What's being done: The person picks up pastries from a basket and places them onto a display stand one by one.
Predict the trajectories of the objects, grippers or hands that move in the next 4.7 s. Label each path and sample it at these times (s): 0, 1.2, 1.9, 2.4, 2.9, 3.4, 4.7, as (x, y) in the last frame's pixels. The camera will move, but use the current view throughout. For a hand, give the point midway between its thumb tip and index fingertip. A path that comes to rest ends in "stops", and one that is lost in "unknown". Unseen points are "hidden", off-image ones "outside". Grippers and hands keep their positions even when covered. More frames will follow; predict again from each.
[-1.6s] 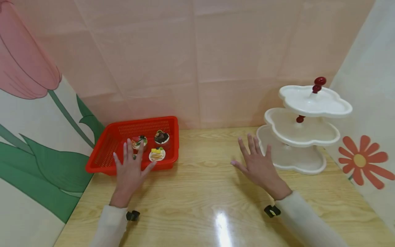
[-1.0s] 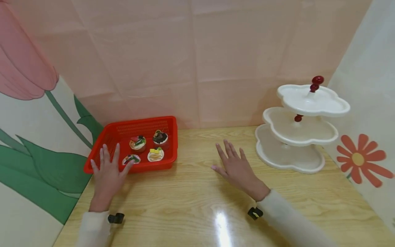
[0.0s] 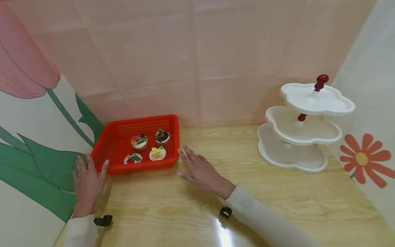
red plastic basket: (136, 144) (137, 144) (143, 145) (153, 147) (159, 149) (160, 149) (184, 154)
left hand: (103, 158) (101, 161) (108, 162) (117, 164) (125, 166) (125, 166) (148, 172)
right hand: (186, 163) (179, 163) (186, 166) (197, 171) (205, 174) (204, 174) (231, 177)

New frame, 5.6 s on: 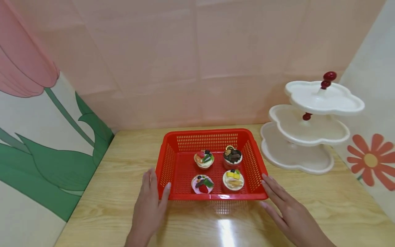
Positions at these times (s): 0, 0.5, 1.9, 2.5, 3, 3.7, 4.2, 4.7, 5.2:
chocolate-topped pastry cup: (233, 157) (233, 157) (233, 157) (232, 157) (232, 157) (230, 158) (227, 153) (235, 147) (247, 144)
left hand: (169, 175) (172, 161) stops
right hand: (268, 194) (269, 194) (240, 150) (239, 155) (240, 159) (238, 160) (236, 153) (244, 147) (257, 145)

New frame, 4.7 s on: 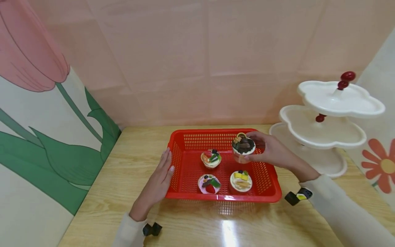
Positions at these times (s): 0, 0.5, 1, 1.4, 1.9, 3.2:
chocolate-topped pastry cup: (243, 148) (256, 145) (280, 140) (298, 129) (324, 107) (336, 90)
right hand: (252, 148) (266, 146) (290, 141) (309, 132) (336, 111) (347, 91)

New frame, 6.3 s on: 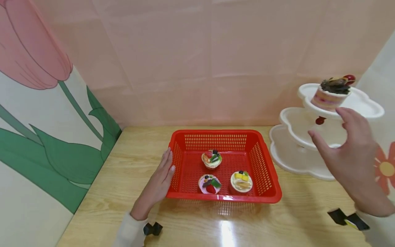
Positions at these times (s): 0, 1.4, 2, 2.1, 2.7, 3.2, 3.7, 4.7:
yellow fruit-topped pastry cup: (241, 183) (241, 183) (241, 182) (241, 183) (240, 181) (239, 177) (248, 168) (294, 153)
right hand: (329, 121) (249, 176) (249, 181) (249, 182) (247, 181) (246, 176) (256, 168) (303, 152)

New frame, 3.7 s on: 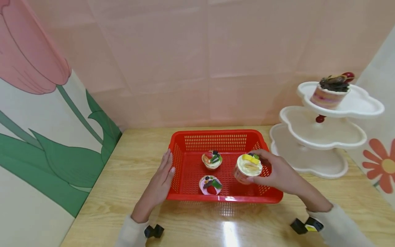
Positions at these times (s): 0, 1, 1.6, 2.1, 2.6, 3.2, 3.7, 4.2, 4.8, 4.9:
yellow fruit-topped pastry cup: (248, 168) (294, 152) (324, 145) (355, 129) (373, 120) (380, 103) (377, 96) (375, 95) (369, 94) (368, 94)
right hand: (256, 168) (303, 151) (335, 143) unknown

